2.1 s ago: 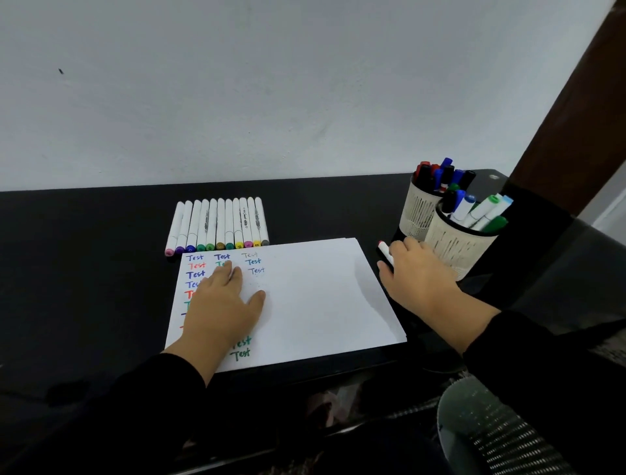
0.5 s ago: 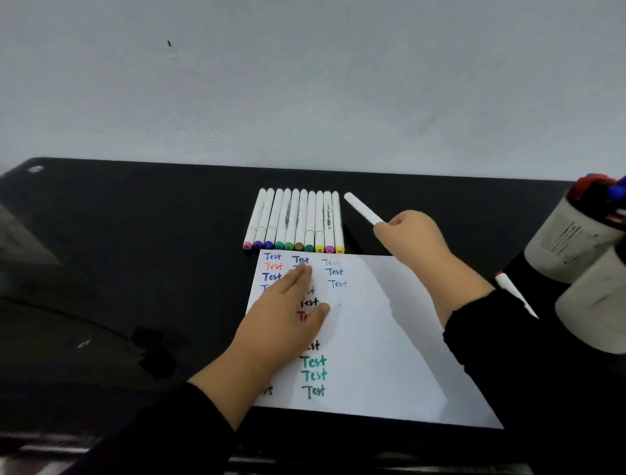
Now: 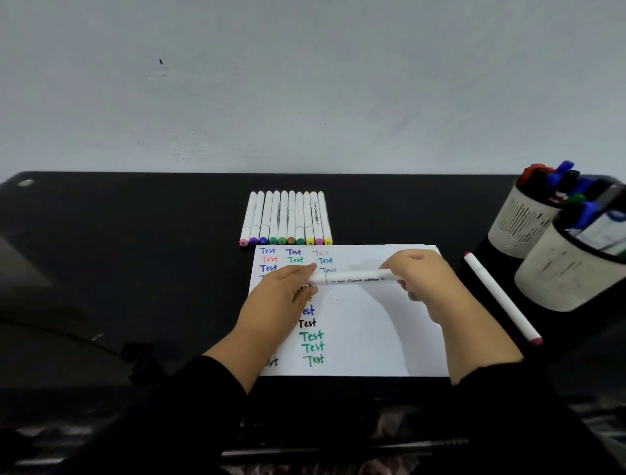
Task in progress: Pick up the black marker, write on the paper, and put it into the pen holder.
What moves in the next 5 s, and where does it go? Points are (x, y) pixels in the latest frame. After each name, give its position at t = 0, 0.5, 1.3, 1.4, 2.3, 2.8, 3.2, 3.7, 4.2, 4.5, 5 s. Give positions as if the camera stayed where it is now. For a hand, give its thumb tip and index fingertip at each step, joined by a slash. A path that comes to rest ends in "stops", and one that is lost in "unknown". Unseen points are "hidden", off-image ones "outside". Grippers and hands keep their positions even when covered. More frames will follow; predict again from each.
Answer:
white marker with dark gray ends: (354, 276) (361, 260) (359, 259) (359, 260) (390, 250) (382, 256) (372, 261) (372, 262) (375, 262) stops
left hand: (315, 280)/(313, 252) (317, 280)/(316, 258) (323, 285)/(328, 283) (327, 286)/(331, 277) (310, 276)/(306, 258) (308, 276)/(303, 255) (308, 277)/(302, 255) (308, 278)/(302, 258) stops
right hand: (389, 267)/(380, 273) (337, 247)/(340, 263) (332, 256)/(346, 270) (332, 257)/(347, 271) (361, 237)/(360, 252) (348, 250)/(364, 264) (336, 252)/(351, 268) (341, 256)/(356, 271) (346, 257)/(360, 270) (348, 259)/(364, 270) (354, 261)/(370, 269)

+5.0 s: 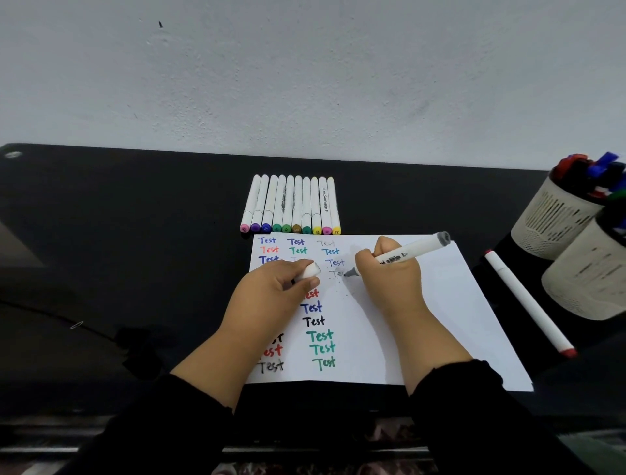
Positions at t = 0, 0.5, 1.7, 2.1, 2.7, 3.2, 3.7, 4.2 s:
white marker with dark gray ends: (397, 255) (399, 255) (371, 249) (360, 247) (343, 243) (339, 264) (469, 229) outside
left hand: (314, 272)/(310, 252) (314, 272)/(311, 251) (321, 276)/(321, 256) (315, 272)/(315, 251) (306, 268)/(310, 255) (313, 273)/(313, 244) (376, 274)/(370, 241) (451, 293)/(444, 263)
right hand: (366, 254)/(385, 262) (369, 252)/(388, 261) (319, 248)/(343, 253) (338, 239)/(340, 252) (342, 223)/(349, 234) (347, 283)/(347, 262) (450, 236)/(454, 231) outside

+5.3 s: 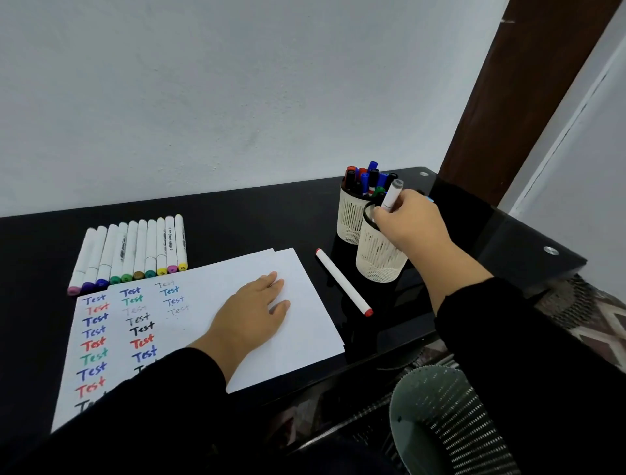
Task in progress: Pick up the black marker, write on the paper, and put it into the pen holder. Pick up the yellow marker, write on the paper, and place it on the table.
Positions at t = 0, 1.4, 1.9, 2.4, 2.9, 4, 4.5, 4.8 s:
white marker with dark gray ends: (388, 201) (407, 202) hidden hidden hidden hidden hidden hidden
white marker with yellow ends: (181, 242) (181, 242) (181, 242) (181, 242) (206, 236) (203, 288) (204, 290) (208, 287)
left hand: (285, 294)/(280, 268) (187, 303)/(175, 273) (154, 311)/(142, 273) (153, 313)/(142, 275) (151, 316)/(143, 282) (154, 325)/(158, 303) (153, 329)/(156, 330) (158, 322)/(169, 313)
right hand: (378, 204)/(384, 210) (256, 225)/(270, 228) (188, 241)/(180, 236) (191, 250)/(166, 248) (206, 242)/(205, 235) (164, 283)/(177, 301) (168, 295)/(184, 300) (178, 293)/(189, 296)

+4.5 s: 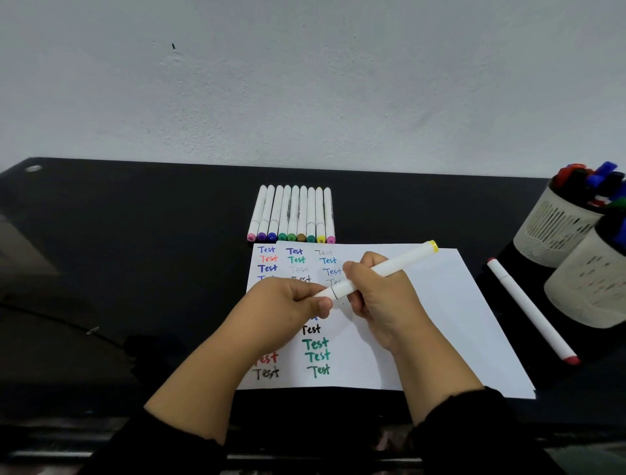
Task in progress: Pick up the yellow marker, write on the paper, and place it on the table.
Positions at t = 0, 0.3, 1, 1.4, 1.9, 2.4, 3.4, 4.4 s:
white marker with yellow ends: (379, 271) (380, 269) (394, 267) (392, 270) (403, 271) (401, 271) (408, 269) (388, 270)
left hand: (331, 296)/(337, 299) (335, 291)/(343, 285) (315, 270)/(308, 254) (312, 268)/(304, 252) (316, 271)/(311, 254) (321, 279)/(316, 263) (320, 281)/(317, 266) (339, 294)/(341, 273)
right hand: (344, 266)/(365, 277) (351, 267)/(367, 274) (353, 256)/(374, 273) (353, 264)/(374, 277) (366, 268)/(384, 276) (368, 272)/(387, 279) (377, 268)/(395, 278) (340, 256)/(361, 279)

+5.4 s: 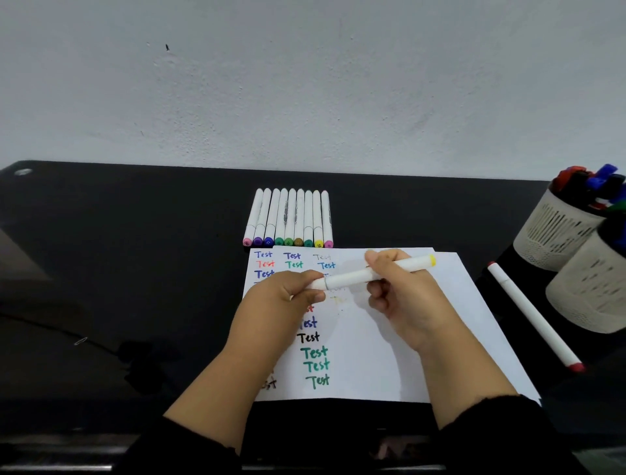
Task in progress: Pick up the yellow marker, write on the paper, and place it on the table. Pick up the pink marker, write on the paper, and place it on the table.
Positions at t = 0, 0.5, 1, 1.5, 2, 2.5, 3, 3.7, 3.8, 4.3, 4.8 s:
white marker with yellow ends: (372, 273) (350, 287) (452, 277) (488, 289) (485, 282) (495, 293) stops
white marker with pink ends: (327, 218) (327, 218) (327, 218) (327, 218) (327, 218) (327, 218) (327, 218) (343, 231) (341, 250) (356, 287) (377, 283)
left hand: (320, 285)/(335, 273) (308, 283)/(304, 250) (329, 310)/(321, 269) (329, 312)/(322, 275) (328, 312)/(321, 274) (311, 298)/(300, 255) (311, 289)/(302, 249) (312, 286)/(299, 242) (313, 282)/(296, 232) (324, 296)/(317, 267) (341, 301)/(332, 271)
right hand: (363, 254)/(376, 266) (358, 287)/(353, 280) (465, 289)/(467, 283) (513, 320)/(515, 294) (504, 305)/(508, 284) (392, 239)/(394, 233) (326, 225)/(335, 238) (364, 244)/(374, 252) (366, 259)/(375, 265) (388, 277)/(389, 283) (341, 264)/(347, 292)

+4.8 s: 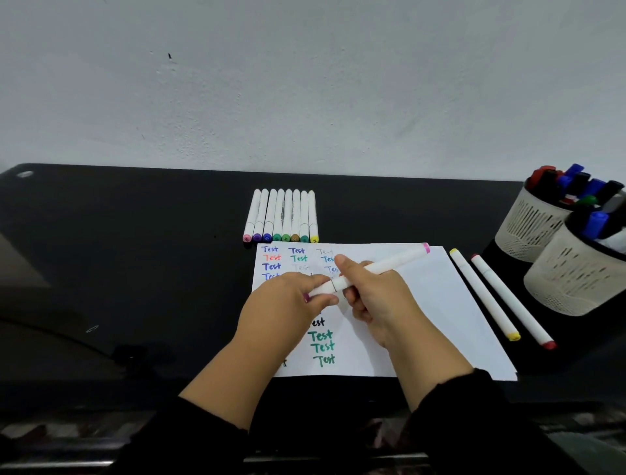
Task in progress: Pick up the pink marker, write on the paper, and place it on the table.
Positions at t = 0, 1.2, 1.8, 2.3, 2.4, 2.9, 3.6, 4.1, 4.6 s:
white marker with pink ends: (369, 271) (381, 262) (413, 266) (392, 274) (391, 275) (394, 274) (402, 272) (405, 271) (418, 267)
left hand: (336, 288)/(328, 263) (330, 286)/(332, 283) (318, 278)/(309, 258) (317, 275)/(309, 256) (320, 275)/(310, 256) (320, 276)/(310, 258) (323, 279)/(314, 259) (325, 286)/(322, 271) (336, 296)/(334, 278)
right hand: (336, 255)/(341, 280) (352, 261)/(361, 268) (361, 259)/(377, 273) (350, 266)/(370, 283) (348, 267)/(369, 284) (357, 275)/(378, 286) (368, 273)/(387, 283) (373, 273)/(390, 282) (374, 261)/(394, 276)

